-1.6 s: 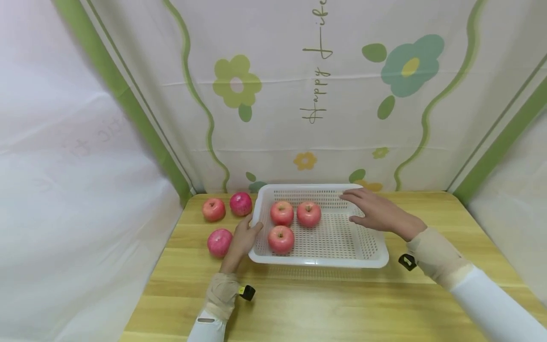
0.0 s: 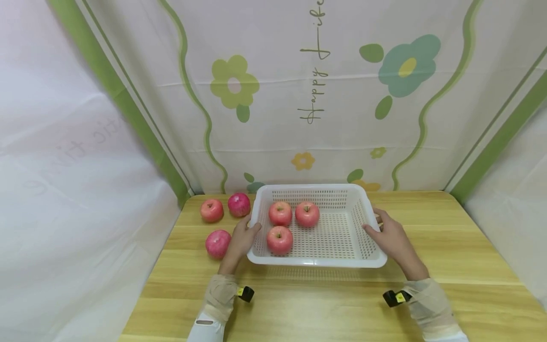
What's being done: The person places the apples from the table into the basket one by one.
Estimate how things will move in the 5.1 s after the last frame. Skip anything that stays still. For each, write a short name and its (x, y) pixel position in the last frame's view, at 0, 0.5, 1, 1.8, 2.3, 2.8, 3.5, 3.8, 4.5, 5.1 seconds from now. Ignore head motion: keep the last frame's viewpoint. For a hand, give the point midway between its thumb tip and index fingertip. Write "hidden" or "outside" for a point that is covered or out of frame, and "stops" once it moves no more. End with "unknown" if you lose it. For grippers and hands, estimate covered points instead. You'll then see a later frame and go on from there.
left hand: (257, 219) (256, 219) (257, 219) (253, 217) (245, 219) (234, 225) (229, 238) (228, 243) stops

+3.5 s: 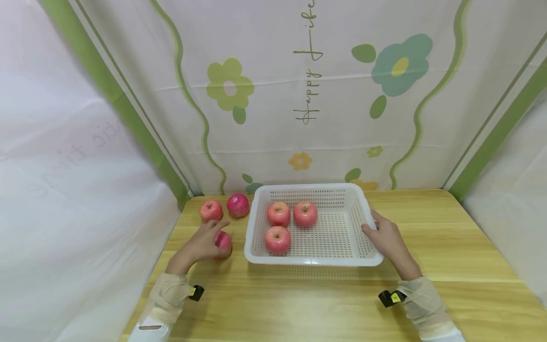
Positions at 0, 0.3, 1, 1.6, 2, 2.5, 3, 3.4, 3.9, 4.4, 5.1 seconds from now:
large pink apple: (220, 244) (221, 243) (221, 245) (221, 242) (221, 239) (223, 236) (225, 232) (227, 229) (229, 224) (232, 221) (243, 217)
left hand: (227, 239) (226, 243) (224, 246) (225, 244) (225, 240) (227, 236) (229, 234) (232, 230) (233, 224) (236, 219) (248, 218)

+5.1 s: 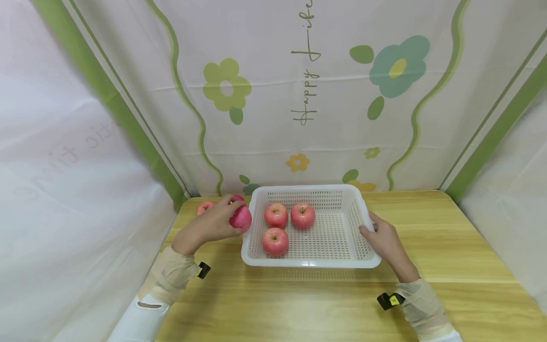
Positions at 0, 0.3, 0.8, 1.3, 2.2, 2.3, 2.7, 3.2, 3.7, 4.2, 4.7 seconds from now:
large pink apple: (240, 219) (246, 217) (256, 216) (264, 216) (281, 213) (283, 214) (291, 218) (299, 223) (303, 227) (308, 232) (310, 238)
left hand: (245, 219) (251, 217) (261, 217) (270, 216) (287, 214) (289, 215) (297, 219) (303, 226) (309, 230) (312, 235) (315, 242)

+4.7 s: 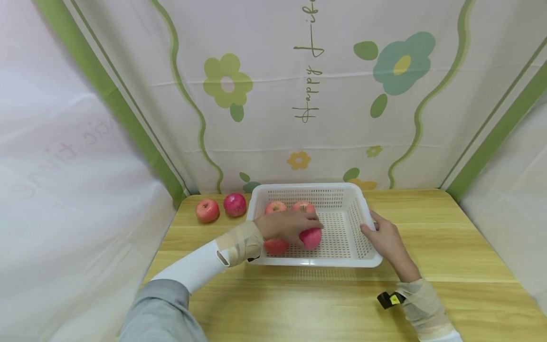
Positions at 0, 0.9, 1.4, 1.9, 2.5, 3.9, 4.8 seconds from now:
left hand: (316, 240) (311, 247) (312, 248) (313, 248) (315, 241) (280, 201) (249, 189)

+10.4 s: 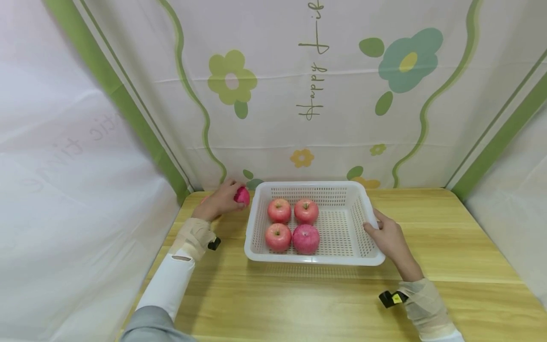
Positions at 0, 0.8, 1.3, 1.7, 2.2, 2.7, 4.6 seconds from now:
dark magenta apple: (241, 197) (239, 194) (245, 194) (248, 193) (255, 193) (263, 193) (302, 192)
left hand: (244, 197) (243, 194) (249, 194) (253, 193) (260, 193) (267, 193) (308, 196)

